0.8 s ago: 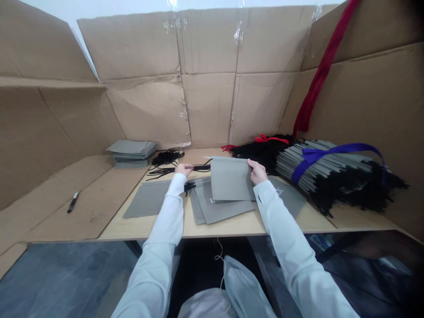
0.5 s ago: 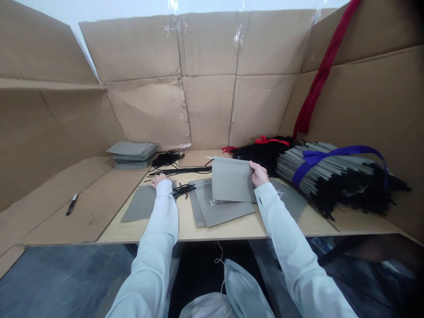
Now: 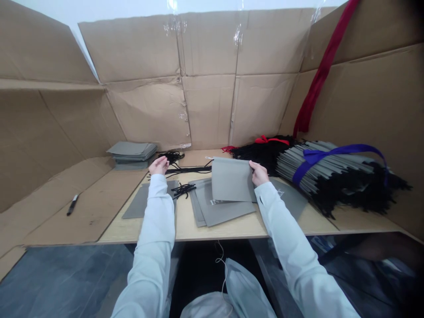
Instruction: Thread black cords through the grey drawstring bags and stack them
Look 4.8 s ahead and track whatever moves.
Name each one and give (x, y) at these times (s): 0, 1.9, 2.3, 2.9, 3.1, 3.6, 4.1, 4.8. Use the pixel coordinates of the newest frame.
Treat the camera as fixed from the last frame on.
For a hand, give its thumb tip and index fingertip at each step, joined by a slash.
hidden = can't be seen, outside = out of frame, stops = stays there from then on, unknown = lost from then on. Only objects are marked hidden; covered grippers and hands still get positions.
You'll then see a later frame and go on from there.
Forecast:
black cord: (182, 169) (205, 170) stops
thin white threading rod: (227, 159) (230, 166) (232, 166) (233, 166) (235, 166) stops
left hand: (167, 161)/(166, 158) (207, 168)/(203, 168) (209, 168)/(205, 168) (210, 168)/(206, 170) (211, 170)/(207, 170) (216, 179)/(209, 172) (215, 180)/(210, 172) (215, 177)/(209, 171)

